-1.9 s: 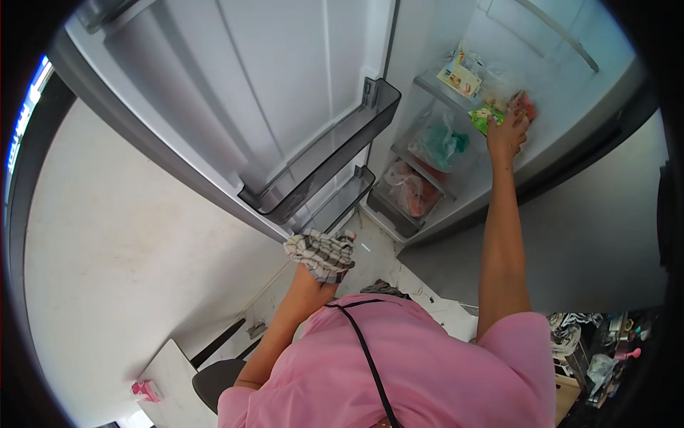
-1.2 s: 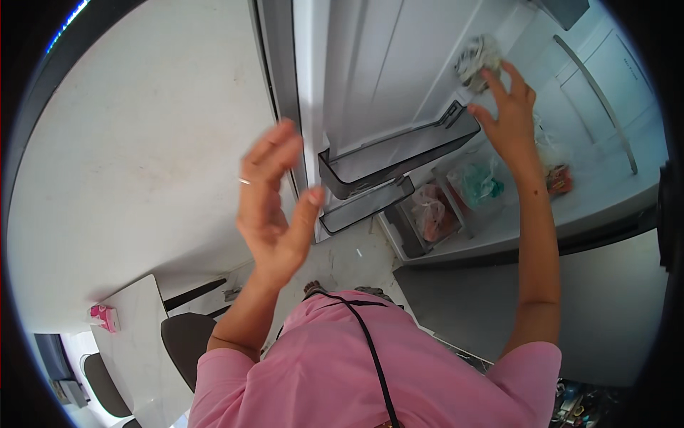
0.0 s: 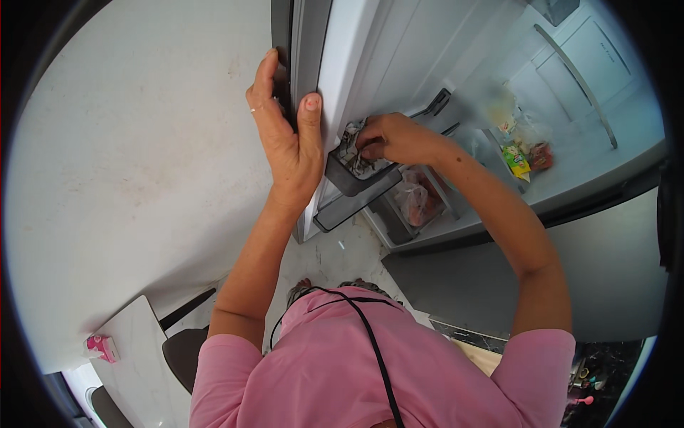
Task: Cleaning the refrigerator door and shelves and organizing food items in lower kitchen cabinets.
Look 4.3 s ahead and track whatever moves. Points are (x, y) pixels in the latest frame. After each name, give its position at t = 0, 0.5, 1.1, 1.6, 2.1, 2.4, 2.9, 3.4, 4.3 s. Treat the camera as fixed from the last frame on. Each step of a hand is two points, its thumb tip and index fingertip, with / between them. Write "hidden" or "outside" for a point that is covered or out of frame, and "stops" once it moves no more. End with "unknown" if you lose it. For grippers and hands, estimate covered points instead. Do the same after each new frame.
checkered cleaning cloth: (357, 150) (353, 159) (388, 149) (425, 117) (366, 131) (405, 18) outside (350, 139) (414, 37)
refrigerator door with bins: (358, 91) (363, 89) (365, 87) (371, 88) (363, 74) (338, 78) (321, 84) (330, 58) (329, 36)
left hand: (315, 95)/(268, 59) (328, 101)/(272, 60) (329, 107)/(279, 66) (327, 110)/(271, 68) (321, 102)/(271, 63) (319, 95)/(261, 58) (304, 94)/(253, 61) (314, 92)/(255, 58) (296, 96)/(248, 61)
right hand: (368, 150)/(370, 142) (361, 183)/(366, 170) (403, 151)/(399, 145) (443, 123)/(443, 118) (367, 114)/(370, 122) (388, 37)/(404, 30) (374, 44)/(390, 28) (361, 146)/(365, 139) (378, 82)/(397, 44)

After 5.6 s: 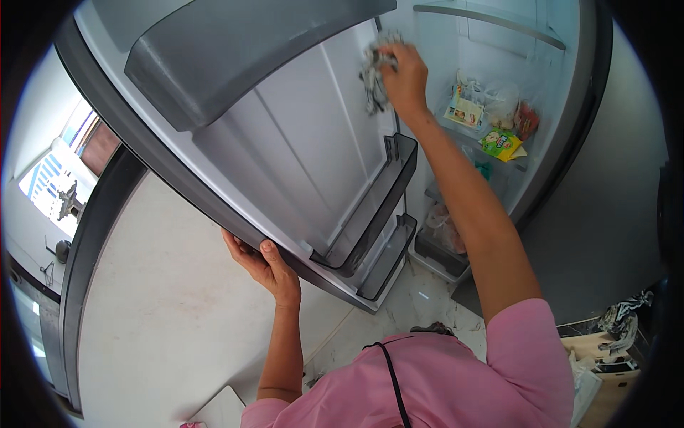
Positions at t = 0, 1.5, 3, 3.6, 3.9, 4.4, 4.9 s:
checkered cleaning cloth: (377, 73) (346, 228) (431, 243) (339, 257) (408, 157) (376, 203) (319, 253)
refrigerator door with bins: (273, 144) (304, 184) (307, 178) (281, 151) (271, 158) (283, 168) (316, 164)
left hand: (263, 242)/(224, 229) (268, 234)/(227, 222) (271, 248)/(223, 229) (291, 252)/(251, 242) (287, 247)/(250, 239) (280, 245)/(245, 237) (292, 240)/(252, 232)
right hand: (386, 64)/(383, 51) (356, 227)/(358, 222) (436, 238)/(419, 227) (335, 277)/(338, 244) (384, 178)/(405, 159) (350, 225)/(369, 191) (313, 237)/(326, 237)

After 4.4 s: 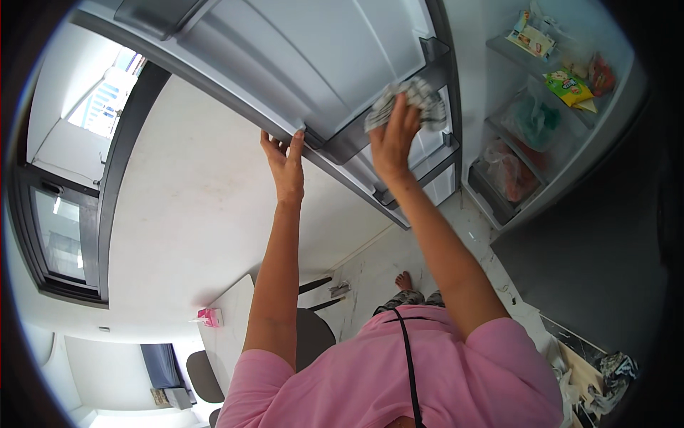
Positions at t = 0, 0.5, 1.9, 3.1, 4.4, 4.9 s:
checkered cleaning cloth: (407, 106) (339, 147) (178, 64) (420, 188) hidden hidden
refrigerator door with bins: (321, 64) (352, 61) (330, 66) (391, 69) (355, 101) (351, 100)
left hand: (299, 134)/(270, 125) (309, 130)/(277, 121) (319, 258)/(329, 260) (311, 244)/(310, 234) (319, 157)/(306, 148) (324, 158)/(309, 147)
right hand: (376, 124)/(400, 91) (333, 129)/(349, 133) (201, 72)/(169, 80) (424, 165)/(416, 160) (447, 162)/(449, 161) (441, 152)/(443, 149)

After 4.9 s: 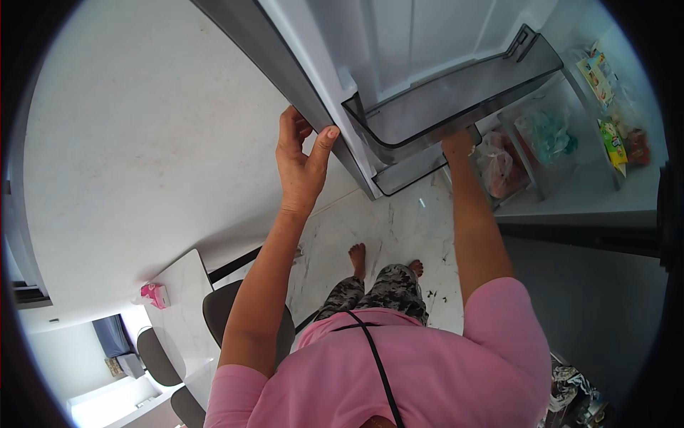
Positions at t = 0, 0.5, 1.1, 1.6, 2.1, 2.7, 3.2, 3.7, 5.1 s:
checkered cleaning cloth: hidden hidden (386, 174) (383, 175) (430, 237) (440, 233) (520, 233) (513, 243) (359, 245)
refrigerator door with bins: (406, 53) (386, 58) (386, 60) (361, 35) outside stops
left hand: (338, 127)/(310, 103) (327, 121)/(303, 100) (334, 129)/(311, 109) (347, 139)/(325, 117) (331, 184)/(316, 165) (429, 208)/(445, 216) (316, 197)/(316, 189) (379, 249)/(362, 181) (382, 229)/(390, 216)
right hand: (445, 132)/(446, 129) (441, 98)/(454, 89) (394, 180)/(396, 173) (383, 186)/(386, 177) (432, 238)/(433, 236) (441, 248)/(457, 225) (530, 214)/(528, 206) (518, 227)/(515, 222) (600, 158)/(610, 143)

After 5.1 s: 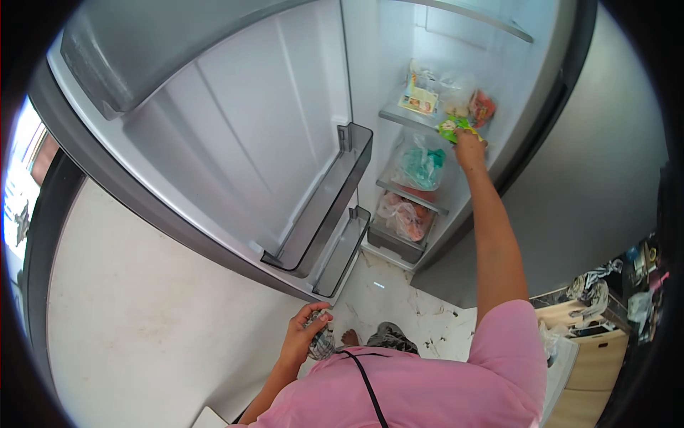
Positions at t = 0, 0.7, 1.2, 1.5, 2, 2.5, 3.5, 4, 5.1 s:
checkered cleaning cloth: (320, 335) (418, 201) (398, 251) (398, 265) (396, 271) (412, 271) (395, 289) (393, 284) (383, 285)
green and yellow mozzarella packets: (456, 129) (427, 153) (401, 218) (404, 231) (410, 231) (397, 230) (363, 157) (346, 124) (336, 142)
pale yellow cheese slice: (481, 142) (456, 165) (430, 189) (429, 186) (451, 162) (405, 228) (339, 155) (336, 151) (320, 202)
left hand: (327, 316)/(328, 306) (400, 164)/(424, 171) (380, 207)/(399, 201) (384, 229)/(400, 211) (385, 235)/(403, 209) (380, 227)/(380, 208) (360, 268)/(382, 238) (358, 259)/(383, 236) (346, 255)/(375, 239)
right hand: (458, 147)/(458, 130) (447, 158)/(438, 146) (430, 235)/(412, 219) (427, 234)/(410, 209) (452, 166)/(457, 135) (412, 224)/(404, 216) (340, 139)/(329, 140) (340, 138)/(318, 131) (340, 129)/(328, 114)

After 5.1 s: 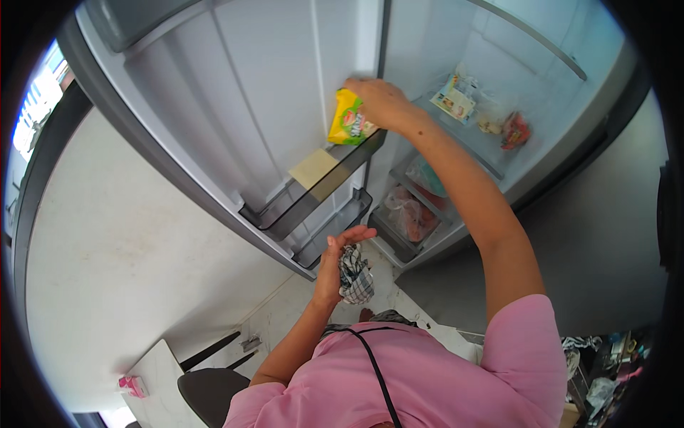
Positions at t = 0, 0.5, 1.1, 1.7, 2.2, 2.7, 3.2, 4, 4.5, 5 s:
checkered cleaning cloth: (355, 275) (340, 287) (329, 295) (317, 303) (307, 302) (305, 291) (310, 287) (308, 278) (291, 267) (312, 280)
green and yellow mozzarella packets: (353, 119) (313, 128) (357, 117) (348, 120) (281, 185) (254, 181) stops
cream and blue printed packet: (453, 102) (453, 102) (453, 102) (453, 102) (453, 102) (453, 102) (449, 98) (357, 91) (275, 180) (275, 180)
left hand: (327, 233)/(363, 227) (324, 249)/(350, 238) unknown
right hand: (361, 107)/(353, 89) (331, 130)/(313, 117) (371, 109)/(363, 90) (371, 116)/(360, 93) (296, 167)/(289, 161) (310, 137)/(315, 91) (450, 107)/(473, 105) (378, 95)/(367, 76) (317, 134)/(315, 127) (443, 114)/(453, 101)

